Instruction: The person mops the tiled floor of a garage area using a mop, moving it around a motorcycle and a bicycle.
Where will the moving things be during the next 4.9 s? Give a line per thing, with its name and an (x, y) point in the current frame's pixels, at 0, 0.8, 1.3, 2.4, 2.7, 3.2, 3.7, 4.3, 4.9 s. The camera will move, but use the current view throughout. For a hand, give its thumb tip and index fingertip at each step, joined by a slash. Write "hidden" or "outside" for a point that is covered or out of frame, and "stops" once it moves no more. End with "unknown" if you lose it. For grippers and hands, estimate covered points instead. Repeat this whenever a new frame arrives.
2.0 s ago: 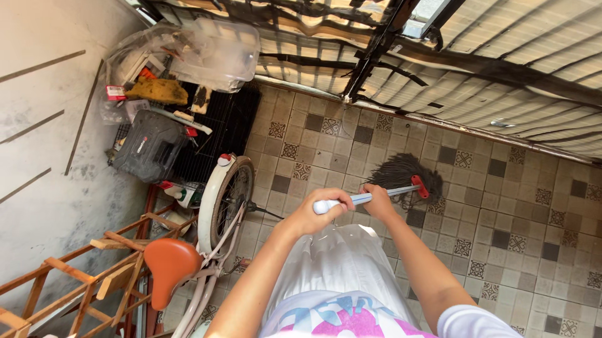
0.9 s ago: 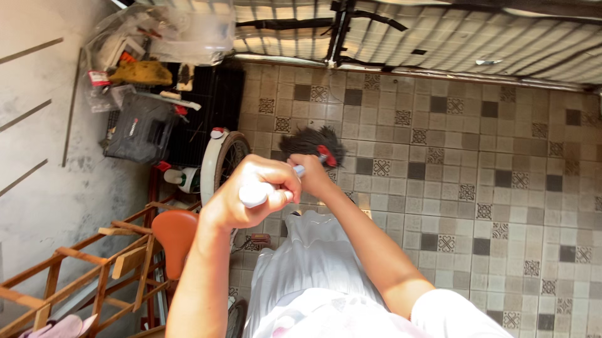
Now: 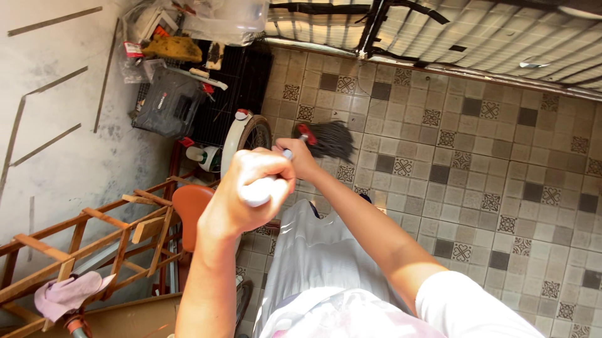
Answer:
string mop with red head clamp and pale handle: (301, 141) (395, 182) (371, 183) (470, 259) (441, 261) (272, 284) (350, 318) (349, 314) (257, 336)
left hand: (287, 185)/(283, 187) (354, 223)/(353, 222) (304, 219)/(308, 220) (446, 318)/(455, 318) (396, 329)/(399, 326) outside outside outside outside
right hand: (273, 150)/(288, 155) (356, 184)/(362, 187) (329, 179)/(336, 183) (414, 251)/(422, 248) (394, 248)/(398, 248) (252, 271)/(264, 270) (318, 291)/(322, 289) (317, 281)/(322, 282) (268, 319)/(268, 318)

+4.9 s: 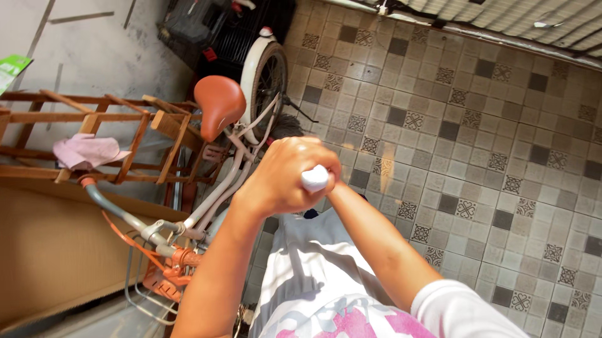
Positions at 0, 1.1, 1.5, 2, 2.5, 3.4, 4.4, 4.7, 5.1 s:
string mop with red head clamp and pale handle: (287, 133) (344, 173) (309, 160) (447, 259) (457, 282) (237, 280) (342, 293) (267, 314) (268, 318)
left hand: (329, 180)/(327, 177) (291, 198)/(293, 202) (346, 230)/(353, 224) (444, 319)/(453, 314) (416, 323)/(419, 318) outside outside outside outside
right hand: (290, 161)/(290, 161) (304, 172)/(313, 179) (282, 172)/(301, 172) (387, 244)/(387, 236) (402, 257)/(412, 268) (242, 280)/(249, 271) (311, 256)/(318, 263) (253, 277)/(248, 277) (269, 299)/(269, 301)

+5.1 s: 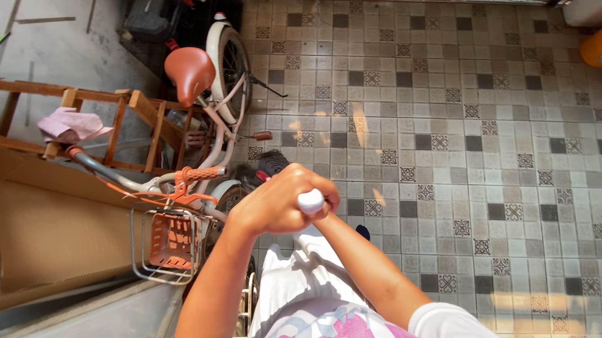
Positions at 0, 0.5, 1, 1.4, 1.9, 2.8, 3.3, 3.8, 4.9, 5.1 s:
string mop with red head clamp and pale handle: (274, 173) (409, 191) (367, 189) (310, 196) (430, 234) (369, 253) (307, 278) (428, 246) outside outside
left hand: (320, 213)/(329, 207) (384, 225)/(393, 224) (322, 202)/(325, 200) (356, 226)/(359, 220) (458, 307)/(474, 312) (350, 336)/(354, 335) outside (439, 334)/(428, 328) outside outside
right hand: (274, 188)/(274, 192) (372, 194)/(375, 202) (326, 189)/(330, 195) (286, 201)/(286, 202) (373, 231)/(379, 241) (319, 248)/(332, 254) (291, 277)/(298, 277) (379, 233)/(383, 243) (543, 208)/(538, 216) (565, 226)/(556, 229)

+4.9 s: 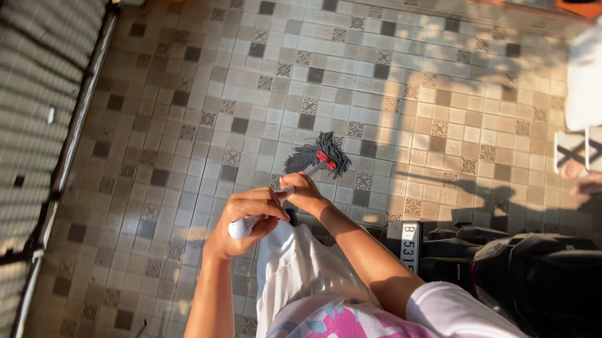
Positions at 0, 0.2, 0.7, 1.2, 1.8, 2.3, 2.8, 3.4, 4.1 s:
string mop with red head clamp and pale handle: (310, 172) (335, 154) (415, 148) (504, 144) (590, 152) outside outside outside outside
left hand: (273, 225)/(284, 219) (285, 184)/(298, 179) (371, 131)/(384, 134) (475, 121)/(490, 127) (573, 135)/(586, 137) outside outside outside outside
right hand: (281, 187)/(288, 189) (302, 163)/(305, 168) (378, 141)/(378, 150) (453, 142)/(450, 148) (524, 152)/(527, 164) outside outside outside outside

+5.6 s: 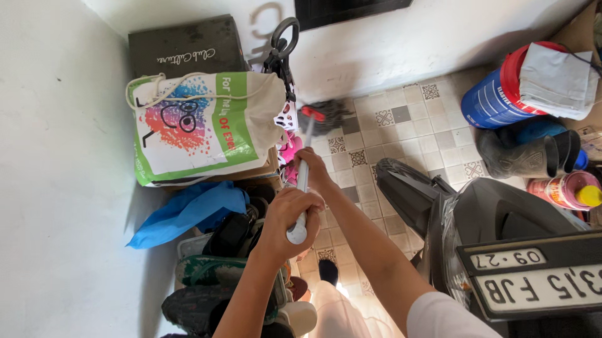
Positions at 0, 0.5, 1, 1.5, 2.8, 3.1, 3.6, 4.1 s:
string mop with red head clamp and pale handle: (308, 143) (338, 138) (399, 135) (324, 169) (316, 172) (338, 205) (390, 285) (305, 302)
left hand: (313, 214)/(317, 208) (329, 208)/(335, 206) (366, 183)/(370, 180) (288, 165)/(290, 171) (307, 200)/(316, 198) (331, 250)/(336, 247) (322, 295)/(330, 299) outside
right hand: (298, 162)/(295, 162) (320, 161)/(322, 161) (378, 156)/(376, 153) (287, 177)/(289, 170) (284, 186)/(289, 181) (309, 216)/(307, 207) (352, 254)/(352, 258) (278, 281)/(285, 274)

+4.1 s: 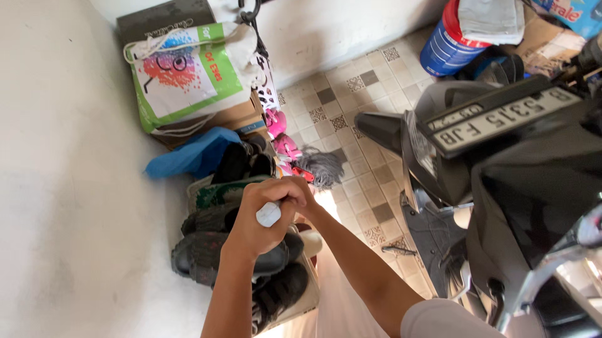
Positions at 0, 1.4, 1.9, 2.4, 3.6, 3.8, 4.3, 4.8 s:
string mop with red head clamp and pale handle: (297, 178) (343, 222) (368, 269) (311, 212) (352, 247) (320, 272) (376, 258) (352, 300)
left hand: (291, 205)/(296, 202) (351, 250)/(350, 251) (314, 263)/(321, 271) (328, 287)/(329, 286) (321, 292)/(330, 296) (326, 297)/(336, 302) outside outside
right hand: (278, 198)/(283, 192) (309, 219)/(308, 204) (329, 235)/(330, 235) (301, 205)/(300, 208) (316, 234)/(323, 229) (306, 255)/(308, 249) (349, 242)/(355, 250) (316, 273)/(314, 268)

